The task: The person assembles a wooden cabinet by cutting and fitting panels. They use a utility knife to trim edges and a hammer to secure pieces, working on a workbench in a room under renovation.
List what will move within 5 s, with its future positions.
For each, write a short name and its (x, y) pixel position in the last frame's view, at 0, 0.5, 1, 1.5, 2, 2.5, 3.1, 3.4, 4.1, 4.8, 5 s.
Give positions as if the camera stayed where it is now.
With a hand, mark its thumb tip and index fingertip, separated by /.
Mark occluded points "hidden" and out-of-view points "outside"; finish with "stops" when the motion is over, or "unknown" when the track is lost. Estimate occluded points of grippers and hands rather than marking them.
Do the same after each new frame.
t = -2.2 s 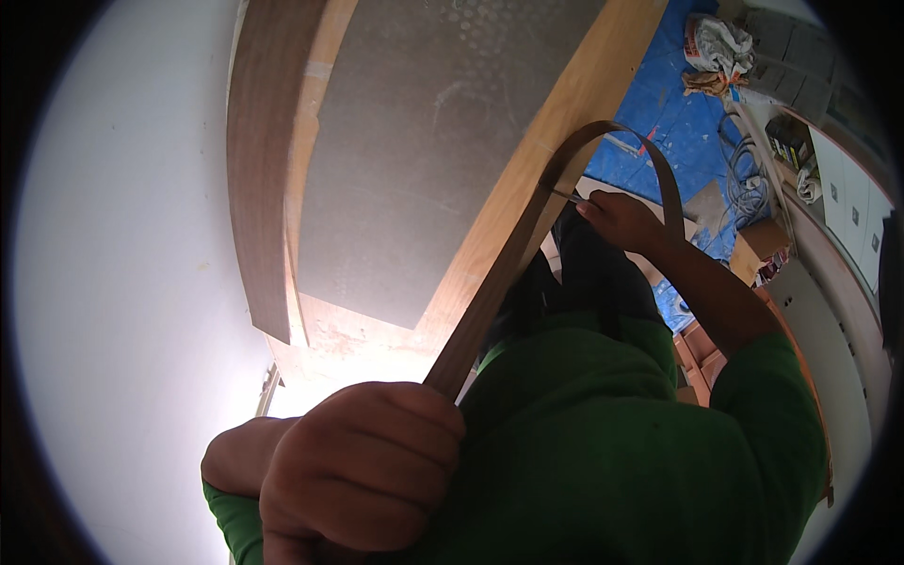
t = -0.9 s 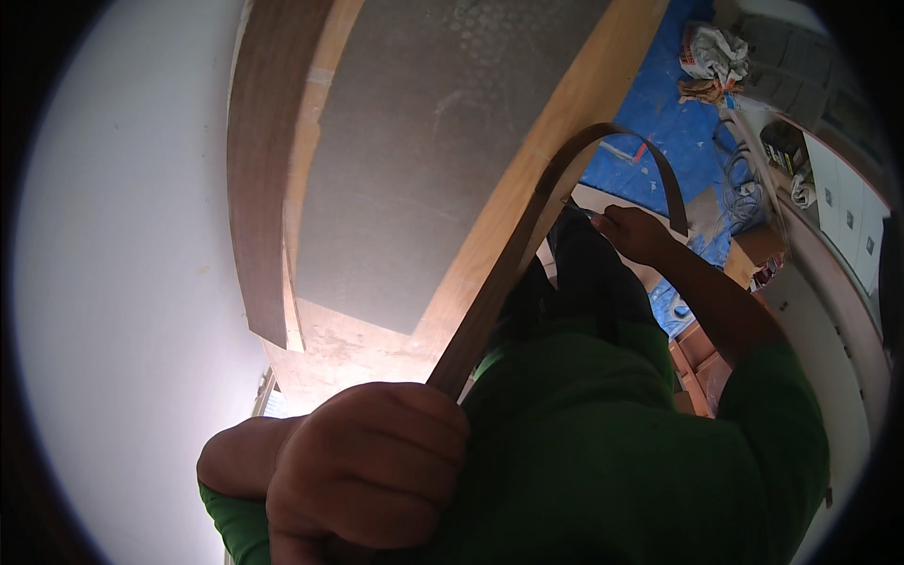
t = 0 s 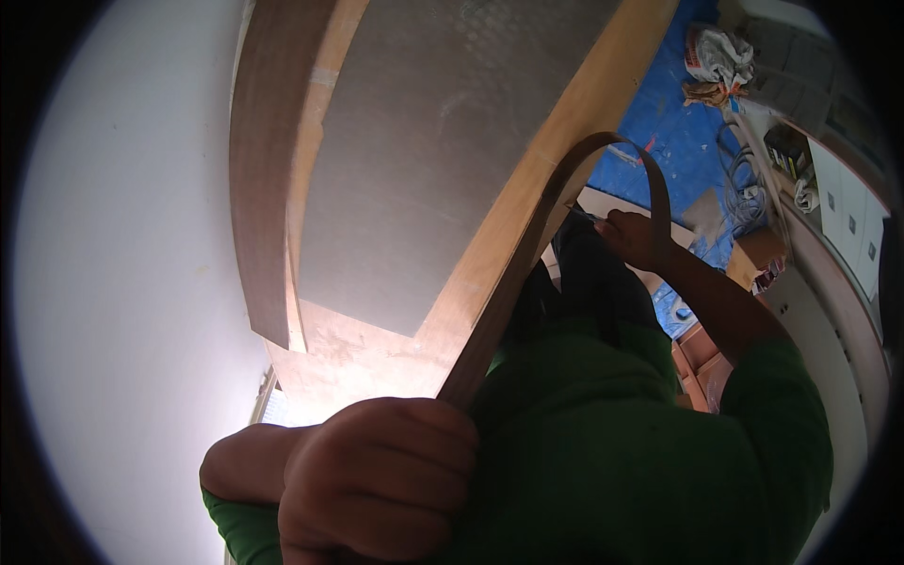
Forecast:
wood-grain cabinet door panel with white back: (484, 332) (500, 333) (506, 340) (518, 362) (502, 398) (499, 410) (498, 447) (496, 474) (484, 544) (606, 505) (617, 510)
orange and black utility knife: (596, 222) (581, 215) (593, 224) (637, 204) (576, 200) (584, 200) (630, 167) (622, 184) (633, 203) (540, 213) (541, 213)
curled dark brown edge-banding strip: (629, 140) (638, 125) (630, 66) stops
left hand: outside/(444, 551) outside/(455, 558) outside/(465, 559) outside/(447, 535) outside/(428, 542) outside/(427, 541) outside/(427, 544) outside/(436, 553) outside outside outside
right hand: (592, 221)/(607, 229) (579, 221)/(594, 227) (595, 226)/(608, 233) (616, 198)/(622, 205) (551, 211)/(564, 204) (562, 198)/(572, 202) (617, 147)/(620, 150) (604, 171)/(606, 168) (619, 197)/(616, 193) (537, 230)/(514, 205) (539, 231)/(518, 209)

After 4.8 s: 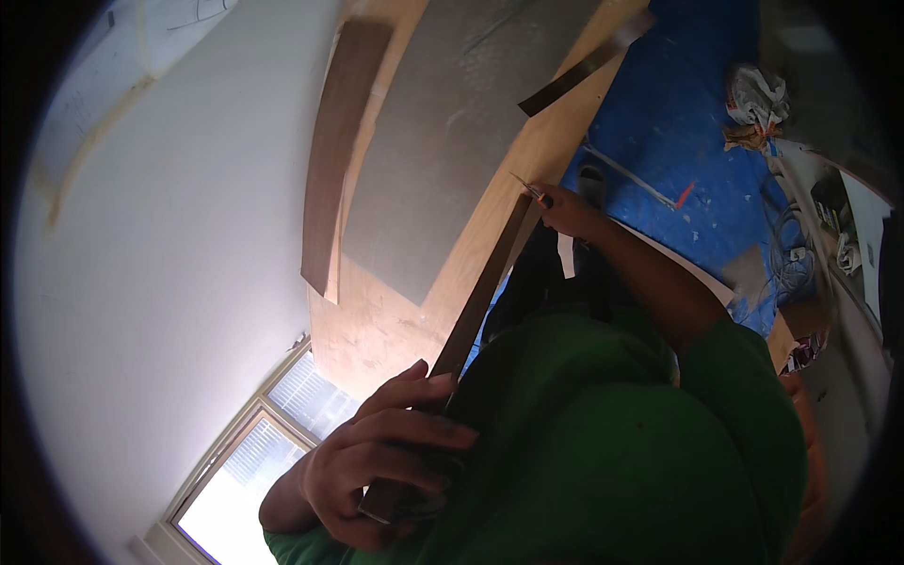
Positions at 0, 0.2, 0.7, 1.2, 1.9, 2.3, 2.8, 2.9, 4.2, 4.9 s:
wood-grain cabinet door panel with white back: (463, 336) (471, 343) (409, 393) (368, 410) (364, 411) (349, 444) (377, 454) (363, 468) (311, 405) (328, 380)
orange and black utility knife: (544, 199) (547, 203) (632, 205) (698, 204) (693, 182) (688, 163) (656, 190) (661, 193) (325, 168) (356, 214)
left hand: (416, 521)/(441, 485) (434, 523)/(466, 462) (410, 486)/(365, 432) (364, 462)/(338, 464) (358, 441)/(331, 432) (358, 454)/(338, 456) (378, 476)/(358, 474) (357, 491)/(338, 490) (271, 453)/(266, 453) (297, 454)/(301, 458)
right hand: (539, 212)/(523, 190) (543, 217)/(528, 197) (612, 201)/(612, 195) (681, 203)/(675, 186) (682, 185)/(682, 185) (684, 179)/(683, 176) (649, 204)/(652, 201) (651, 207)/(654, 205) (288, 223)/(287, 178) (327, 274)/(319, 215)

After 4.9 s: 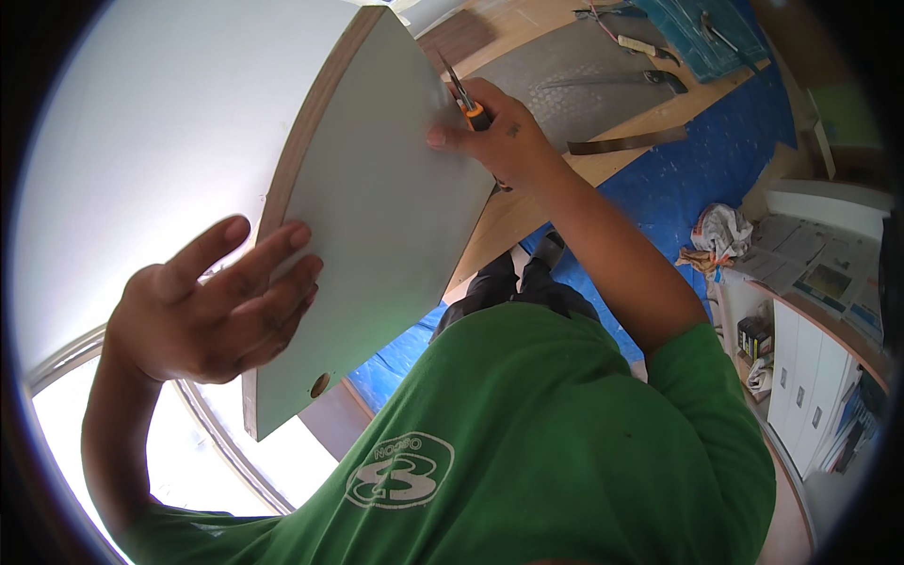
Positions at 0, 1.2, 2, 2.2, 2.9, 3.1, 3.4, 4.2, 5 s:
wood-grain cabinet door panel with white back: (370, 226) (530, 241) (539, 324) (551, 310) (610, 346) (611, 328) (598, 338) (492, 358) (495, 357)
orange and black utility knife: (477, 119) (622, 260) (606, 291) (588, 284) (548, 261) (560, 254) (569, 255) (553, 222) (543, 219)
left hand: (278, 293)/(285, 297) (434, 369)/(531, 229) (537, 407)/(616, 317) (548, 388)/(606, 313) (580, 441)/(615, 323) (572, 434)/(627, 332) (591, 441)/(627, 342) (507, 235)/(495, 233) (512, 236)/(499, 232)
right hand: (426, 143)/(435, 105) (605, 243)/(605, 238) (592, 291)/(592, 296) (578, 292)/(580, 296) (540, 255)/(518, 245) (541, 261)/(522, 253) (555, 265)/(546, 263) (554, 232)/(550, 219) (548, 226)/(544, 219)

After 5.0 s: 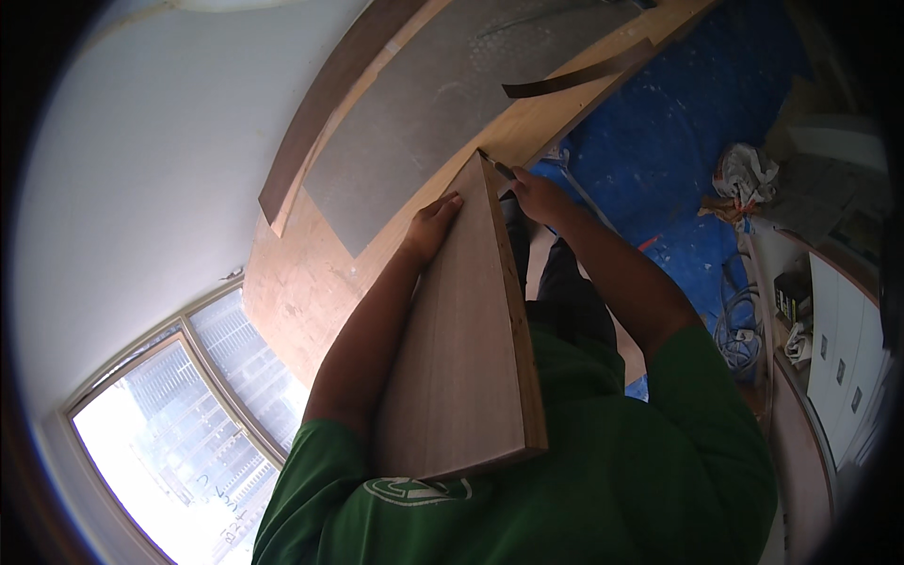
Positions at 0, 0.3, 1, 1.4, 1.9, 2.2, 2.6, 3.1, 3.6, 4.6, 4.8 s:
wood-grain cabinet door panel with white back: (459, 332) (466, 331) (462, 320) (467, 327) (465, 334) (467, 332) (483, 339) (488, 337) stops
orange and black utility knife: (508, 175) (529, 189) (544, 192) (518, 183) (512, 179) (510, 178) (521, 186) (511, 176) stops
left hand: (458, 199)/(455, 196) (457, 199)/(454, 197) (456, 198)/(454, 193) (467, 189)/(466, 181) stops
right hand: (514, 182)/(513, 175) (525, 208)/(517, 186) (543, 211)/(540, 200) (521, 192)/(518, 178) (518, 187)/(516, 174) (515, 186)/(513, 172) (521, 186)/(518, 185) (515, 180)/(514, 174) (512, 176)/(514, 175) (517, 181)/(516, 178) (512, 175)/(513, 174)

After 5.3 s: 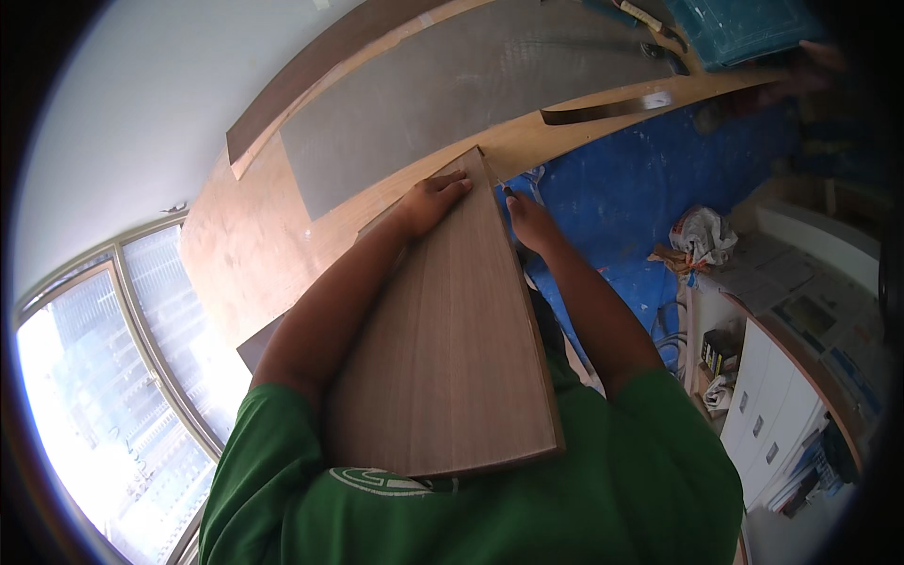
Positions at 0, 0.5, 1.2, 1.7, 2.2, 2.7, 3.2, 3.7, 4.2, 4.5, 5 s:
wood-grain cabinet door panel with white back: (449, 332) (449, 330) (448, 328) (443, 327) (433, 326) (407, 321) (390, 305) (336, 265) (296, 201) (285, 195) (295, 189)
orange and black utility knife: (510, 195) (498, 176) (505, 183) (503, 190) (511, 167) (514, 137) stops
right hand: (510, 194)/(510, 198) (497, 178)/(499, 181) (504, 187)/(506, 195) (501, 192)/(506, 197) (509, 177)/(517, 179) (503, 142)/(512, 122) (465, 235)/(476, 208) (390, 239)/(398, 238) (465, 169)/(466, 149) (467, 175)/(462, 152) (487, 213)/(487, 197)

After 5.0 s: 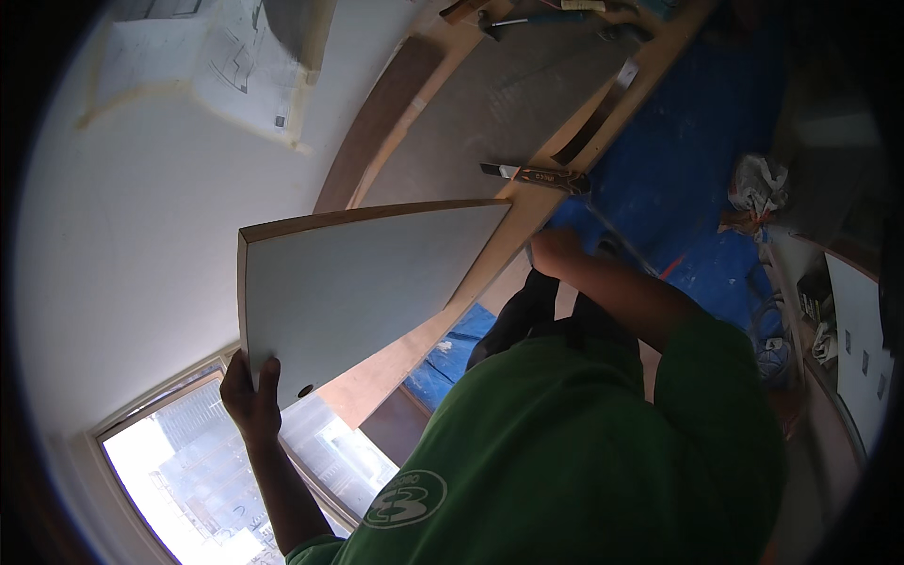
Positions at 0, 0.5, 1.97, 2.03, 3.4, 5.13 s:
wood-grain cabinet door panel with white back: (360, 290) (364, 285) (354, 307) (354, 310) (429, 290) (441, 262)
left hand: (270, 356)/(263, 364) (276, 355)/(269, 355) (304, 347)/(290, 336) (302, 353)/(286, 345) (357, 313)/(362, 313) (449, 210)/(419, 195)
right hand: (541, 252)/(537, 237) (513, 215)/(511, 213) (673, 291)/(672, 287) (664, 288)/(665, 287) (512, 244)/(535, 251) (512, 17)/outside

